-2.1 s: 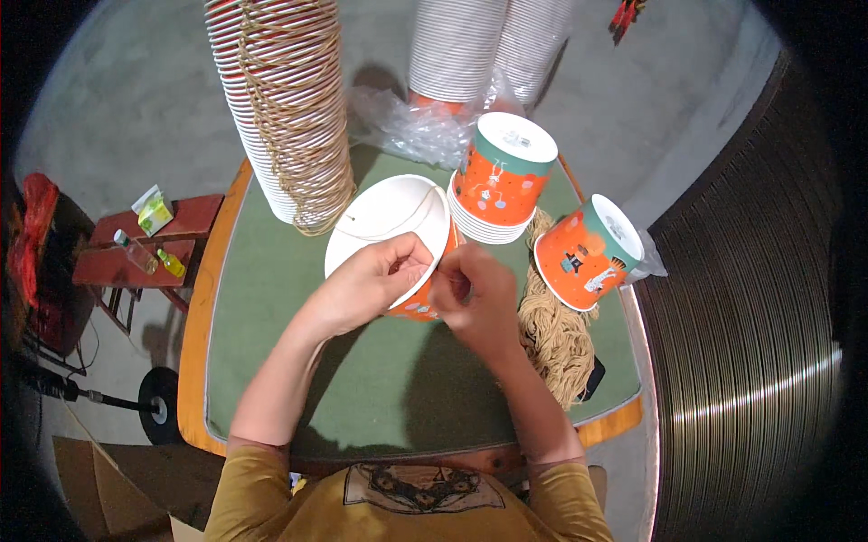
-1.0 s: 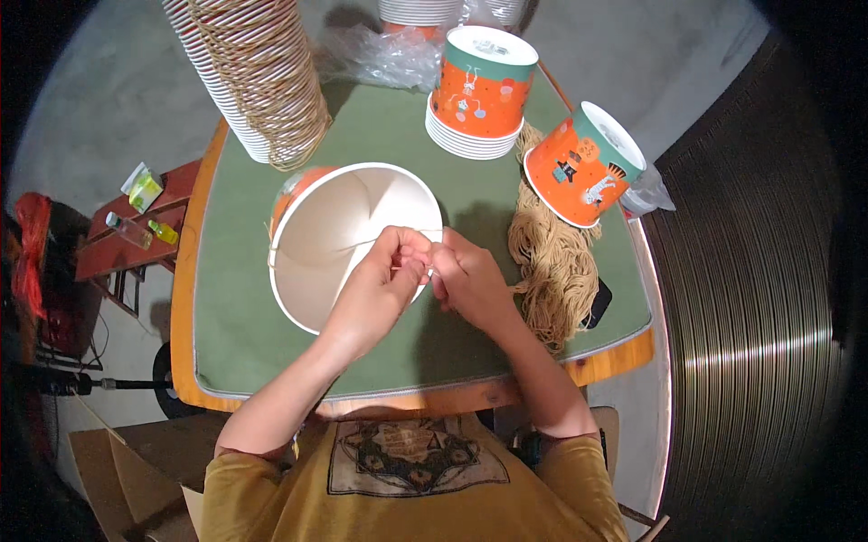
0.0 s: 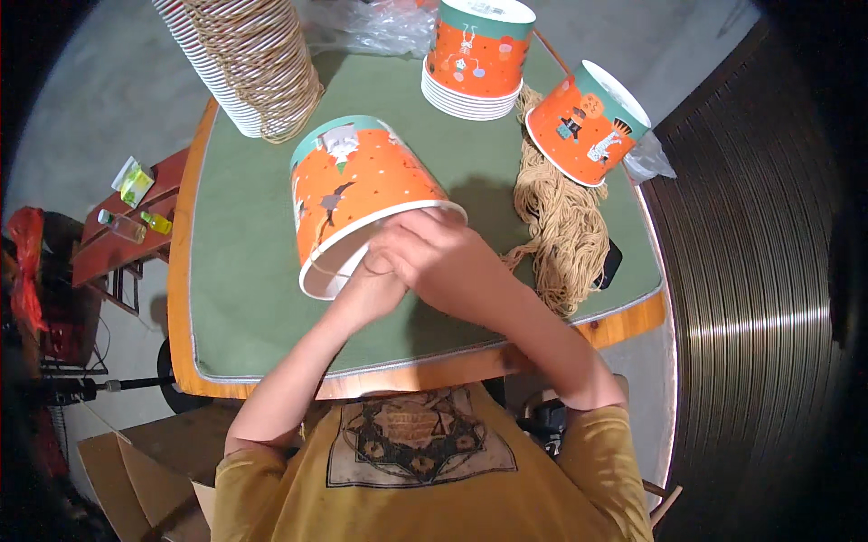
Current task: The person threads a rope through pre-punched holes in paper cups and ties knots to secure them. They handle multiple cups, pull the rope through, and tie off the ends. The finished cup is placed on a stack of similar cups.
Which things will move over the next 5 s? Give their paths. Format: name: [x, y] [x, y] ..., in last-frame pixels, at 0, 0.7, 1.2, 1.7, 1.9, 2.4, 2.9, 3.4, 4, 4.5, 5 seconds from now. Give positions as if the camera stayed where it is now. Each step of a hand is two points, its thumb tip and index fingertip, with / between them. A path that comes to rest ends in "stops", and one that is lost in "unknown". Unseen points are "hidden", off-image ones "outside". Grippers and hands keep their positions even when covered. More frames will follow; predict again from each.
orange paper bucket cup: [366, 203] [362, 196] [371, 195] [345, 167] [363, 164] [360, 167] [353, 167] [356, 169] stops
single tan rope strand: [350, 274] [333, 266] [348, 251] [350, 216] [352, 202] [362, 208] [334, 207] [332, 210] [332, 212] [329, 211] [336, 209]
bundle of tan ropes: [562, 226] [562, 226] [562, 226] [562, 226] [562, 226] [562, 226] [547, 201] [556, 229] [560, 235] [562, 227] [567, 233]
left hand: [414, 264]/[424, 242] [416, 255]/[406, 245] [417, 255]/[411, 251] [394, 218]/[399, 212] [408, 206]/[413, 209] [409, 209]/[408, 218] stops
right hand: [397, 262]/[386, 246] [349, 206]/[336, 192] [351, 169]/[336, 159] [377, 207]/[363, 190] [427, 209]/[413, 194] [417, 221]/[422, 208] [543, 224]/[560, 209] [585, 280]/[599, 260] [610, 283]/[619, 288] [589, 280]/[599, 274] [449, 232]/[447, 214]

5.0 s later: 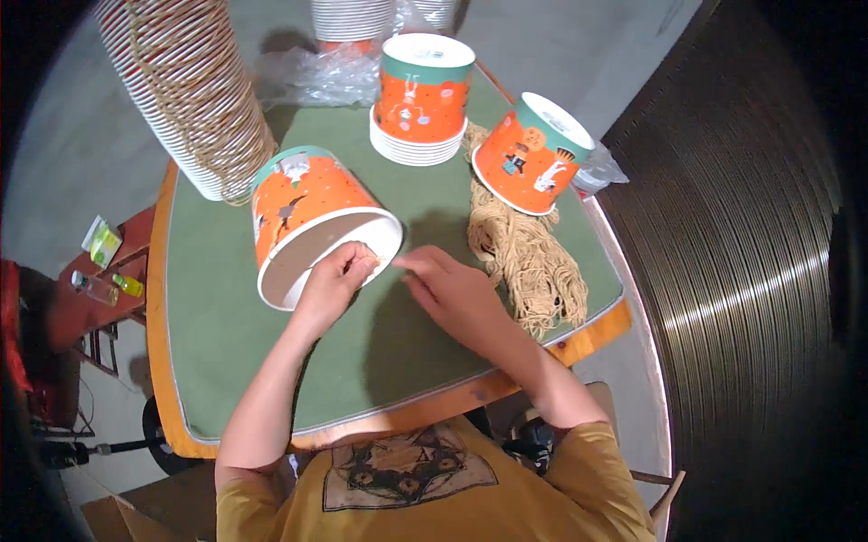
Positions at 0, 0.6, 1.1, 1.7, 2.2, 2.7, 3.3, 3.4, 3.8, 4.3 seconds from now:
single tan rope strand: [301, 268] [328, 258] [323, 265] [328, 262] [320, 257] [315, 262] [325, 259] [324, 259] [347, 251] [345, 250]
left hand: [370, 261]/[367, 270] [367, 257]/[372, 265] [370, 260]/[374, 266] [368, 274]/[368, 265] [364, 268]/[358, 258] [362, 269]/[355, 262] [358, 261]/[358, 269] [355, 257]/[356, 266] [344, 252]/[346, 262] [342, 251]/[347, 259]
right hand: [410, 281]/[406, 265] [383, 273]/[391, 271] [382, 280]/[380, 270] [388, 273]/[378, 265] [378, 271]/[375, 257] [371, 271]/[378, 267] [380, 286]/[386, 275] [381, 284]/[388, 276] [382, 289]/[391, 286] [380, 297]/[388, 290]

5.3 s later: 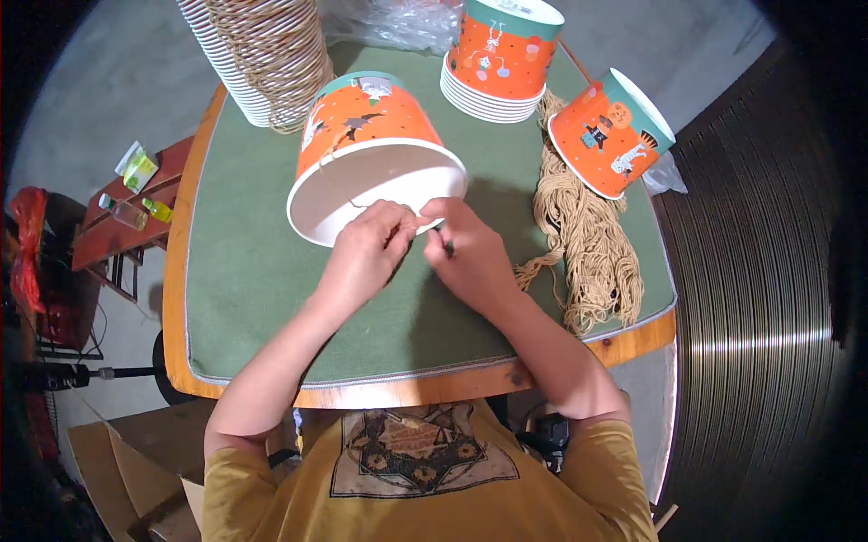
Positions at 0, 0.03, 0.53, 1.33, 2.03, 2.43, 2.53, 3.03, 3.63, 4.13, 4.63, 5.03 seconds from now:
single tan rope strand: [353, 202] [352, 202] [350, 204] [389, 189] [409, 182] [397, 174] stops
left hand: [411, 234]/[404, 229] [409, 234]/[401, 229] [397, 231]/[390, 229] [391, 232]/[388, 220] [391, 241]/[393, 227] [380, 233]/[378, 224] [377, 231]/[375, 222] [386, 236]/[382, 223] [383, 234]/[376, 227] [386, 232]/[376, 223] [392, 233]/[395, 214] [385, 226]/[385, 218]
right hand: [427, 236]/[431, 216] [426, 237]/[429, 214] [412, 235]/[412, 215] [407, 233]/[412, 229] [404, 234]/[412, 231] [402, 226]/[405, 216] stops

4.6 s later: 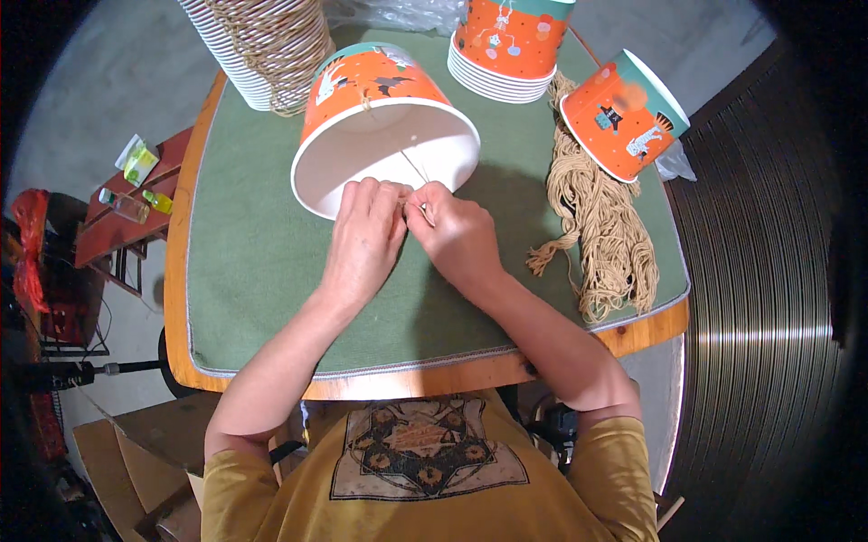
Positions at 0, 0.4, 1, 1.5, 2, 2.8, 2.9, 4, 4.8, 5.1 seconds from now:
orange paper bucket cup: [382, 129] [375, 129] [363, 131] [356, 130] [369, 132] [369, 132] [373, 129] [370, 178] [385, 169] [385, 170]
single tan rope strand: [407, 159] [400, 160] [397, 158] [387, 161] [409, 180] [412, 190] [412, 189] [398, 226] [406, 217] [405, 218]
left hand: [399, 217]/[402, 196] [392, 210]/[392, 201] [384, 203]/[385, 197] [396, 198]/[386, 200] [408, 198]/[398, 202] [403, 191]/[397, 198] [401, 191]/[394, 190] [432, 229]/[428, 229] [437, 243]/[438, 235] [439, 243]/[433, 238]
right hand: [410, 207]/[422, 203] [408, 209]/[417, 201] [416, 199]/[418, 194] [430, 194]/[424, 186] [441, 212]/[432, 196] [432, 213]/[428, 207] [432, 215]/[429, 210] [447, 261]/[455, 251] [457, 253]/[464, 248] [456, 251]/[463, 244]

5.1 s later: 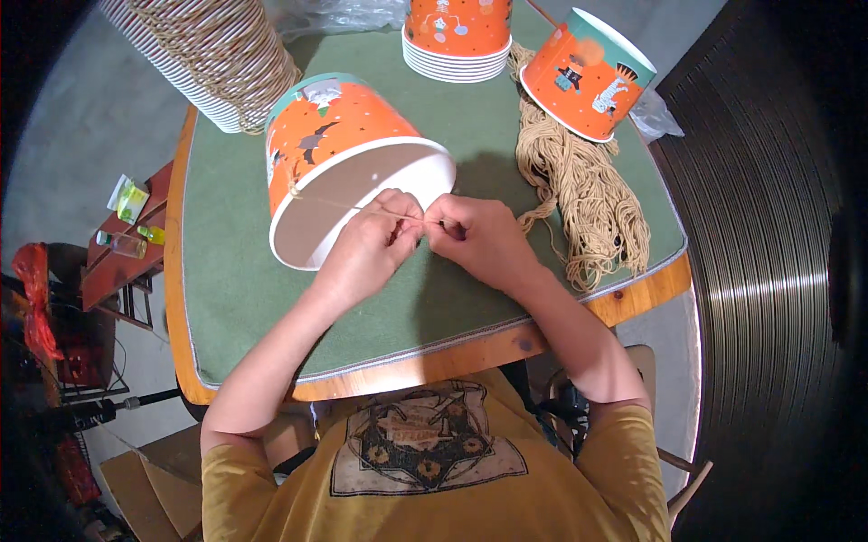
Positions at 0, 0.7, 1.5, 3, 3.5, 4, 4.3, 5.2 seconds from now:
orange paper bucket cup: [351, 168] [357, 161] [358, 165] [352, 161] [347, 161] [343, 163] [346, 165] [312, 115]
single tan rope strand: [377, 211] [373, 185] [385, 180] [376, 175] [373, 182] [394, 202] [395, 214] [325, 82]
left hand: [415, 231]/[408, 227] [405, 218]/[404, 221] [400, 237]/[402, 219] [391, 224]/[391, 202] [388, 224]/[384, 205] [384, 227]/[381, 211] [384, 232]/[379, 214] [332, 200]/[322, 182]
right hand: [433, 237]/[439, 228] [413, 226]/[421, 219] [415, 224]/[423, 223] [408, 215]/[412, 213] [413, 221]/[417, 213] [423, 240]/[424, 230] [423, 250]/[426, 238] [387, 152]/[373, 125]

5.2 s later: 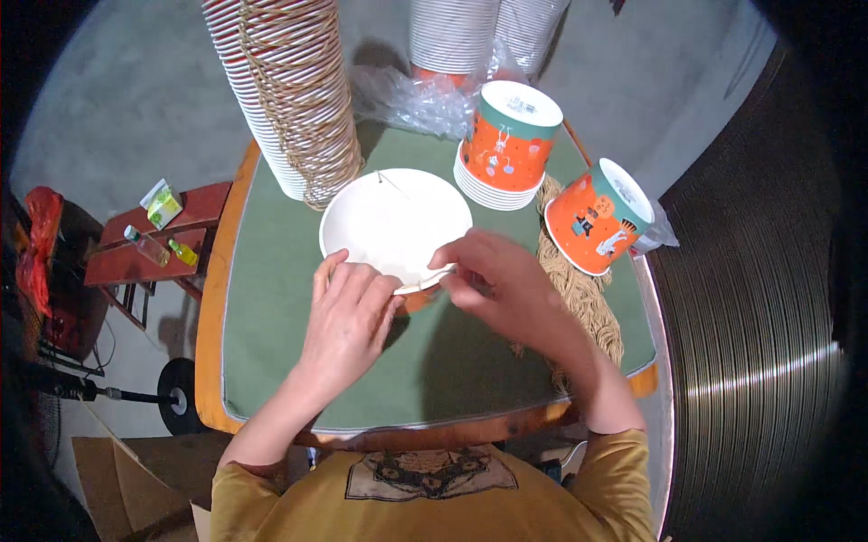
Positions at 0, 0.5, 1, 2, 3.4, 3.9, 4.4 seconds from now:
single tan rope strand: [401, 201] [396, 201] [404, 207] [433, 267] hidden hidden hidden
right hand: [448, 285]/[442, 262] [437, 294]/[442, 292] stops

